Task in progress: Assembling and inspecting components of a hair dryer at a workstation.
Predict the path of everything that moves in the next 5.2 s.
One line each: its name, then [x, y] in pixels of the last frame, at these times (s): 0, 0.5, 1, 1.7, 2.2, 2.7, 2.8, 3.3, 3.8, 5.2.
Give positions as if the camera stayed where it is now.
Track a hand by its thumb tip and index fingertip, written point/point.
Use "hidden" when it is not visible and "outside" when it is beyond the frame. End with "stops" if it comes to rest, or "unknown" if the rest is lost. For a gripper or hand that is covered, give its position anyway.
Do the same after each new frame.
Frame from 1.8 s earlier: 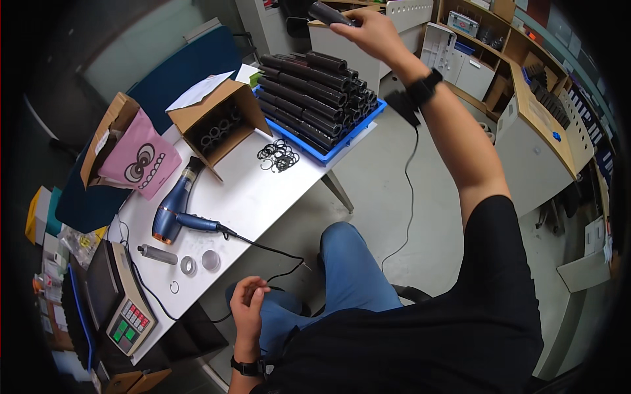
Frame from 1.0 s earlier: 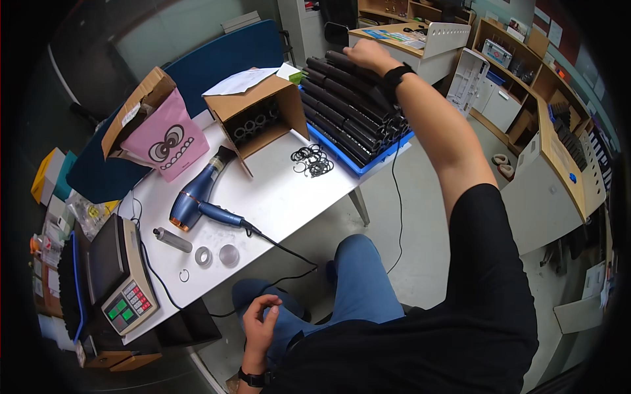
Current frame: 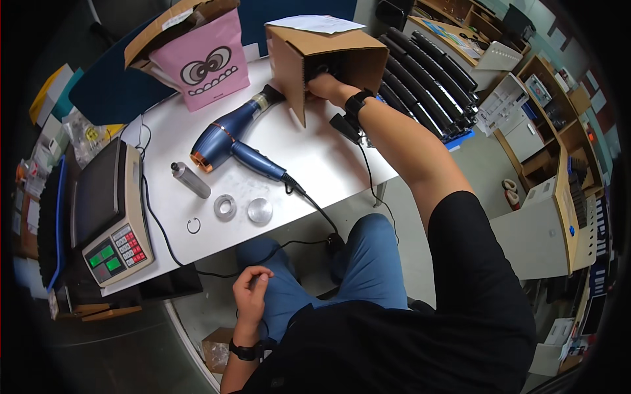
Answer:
black plastic tube: hidden hidden [336, 118] [329, 139] stops
metal cylinder with a knob tip: [191, 180] [191, 180] [191, 180] [191, 180] [191, 180] [183, 176] [186, 178] [250, 197] [254, 209] [254, 209]
left hand: [266, 274]/[270, 272] [272, 277]/[275, 273] [224, 217]/[219, 211] [273, 213]/[254, 198] [260, 212]/[242, 210] [192, 167]/[182, 171] [194, 170]/[188, 171] [266, 195]/[243, 192] [257, 271]/[259, 257] outside
right hand: [302, 87]/[303, 89] [317, 80]/[315, 77] [345, 104]/[347, 102] [334, 140]/[340, 114] [350, 172]/[356, 149] [353, 214]/[353, 203] [356, 214]/[355, 204] [359, 225]/[358, 214] [365, 231]/[364, 220] [542, 313]/[555, 284]

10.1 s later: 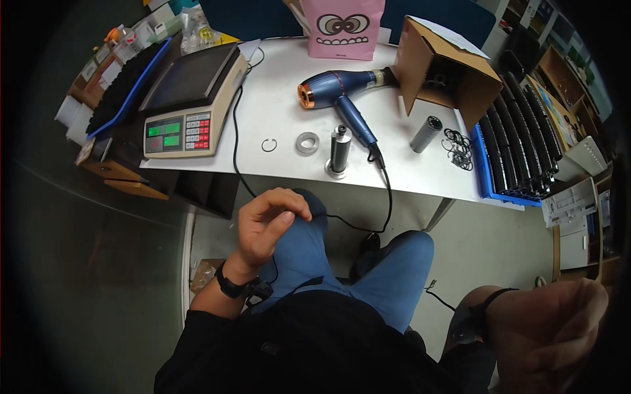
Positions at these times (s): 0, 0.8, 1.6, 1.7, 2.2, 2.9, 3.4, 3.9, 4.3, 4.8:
black plastic tube: [426, 134] [426, 134] [417, 194] [412, 208] [409, 222] [401, 231] [403, 235] [396, 221] [403, 228] [403, 235]
left hand: [290, 216]/[301, 209] [290, 215]/[299, 210] [355, 228]/[364, 199] [377, 237]/[382, 192] [388, 238]/[380, 198] [405, 252]/[395, 215] [404, 249]/[409, 216] [391, 236]/[404, 220] [379, 232]/[379, 209] [377, 248]/[377, 232]

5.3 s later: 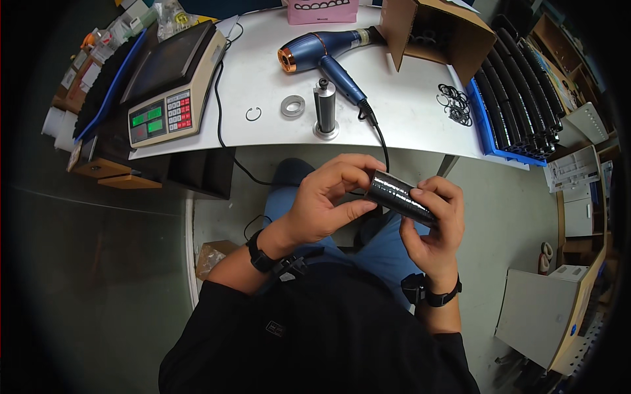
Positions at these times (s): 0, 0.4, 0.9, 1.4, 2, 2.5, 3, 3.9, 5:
black plastic tube: [402, 198] [403, 202] [404, 207] [401, 203] [389, 202] [394, 206] [394, 205] [395, 203] [398, 224]
left hand: [370, 209]/[371, 189] [370, 215]/[369, 196] [365, 204]/[365, 194] [373, 207]/[368, 200] [381, 219]/[382, 209] [389, 230]/[383, 210] [391, 231]/[384, 210] [392, 218]/[393, 209] [391, 231]/[393, 209]
right hand: [408, 212]/[414, 191] [407, 216]/[414, 192] [397, 222]/[409, 189] [393, 219]/[404, 179] [379, 218]/[389, 180] [379, 233]/[394, 183] [378, 236]/[390, 183] [397, 208]/[389, 198] [414, 217]/[383, 223]

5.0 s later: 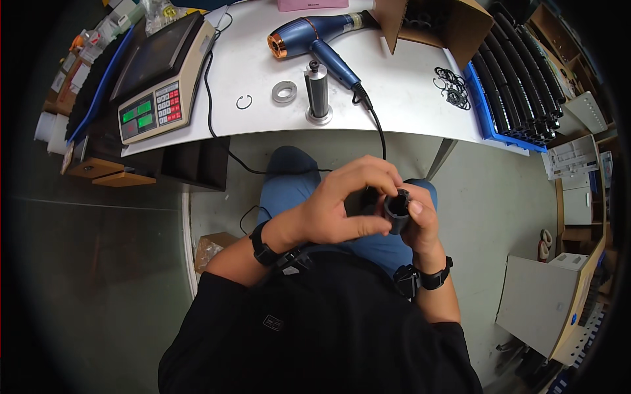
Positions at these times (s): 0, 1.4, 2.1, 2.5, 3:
black plastic tube: [396, 210] [390, 211] [387, 211] [377, 219] [374, 226]
left hand: [390, 218]/[391, 195] [374, 197]/[378, 184] [374, 202]/[370, 198] [388, 189]/[384, 188] [375, 220]/[386, 209]
right hand: [414, 203]/[381, 210] [383, 226]/[384, 207] [386, 220]/[377, 207] [377, 232]/[368, 217] [374, 233]/[367, 218]

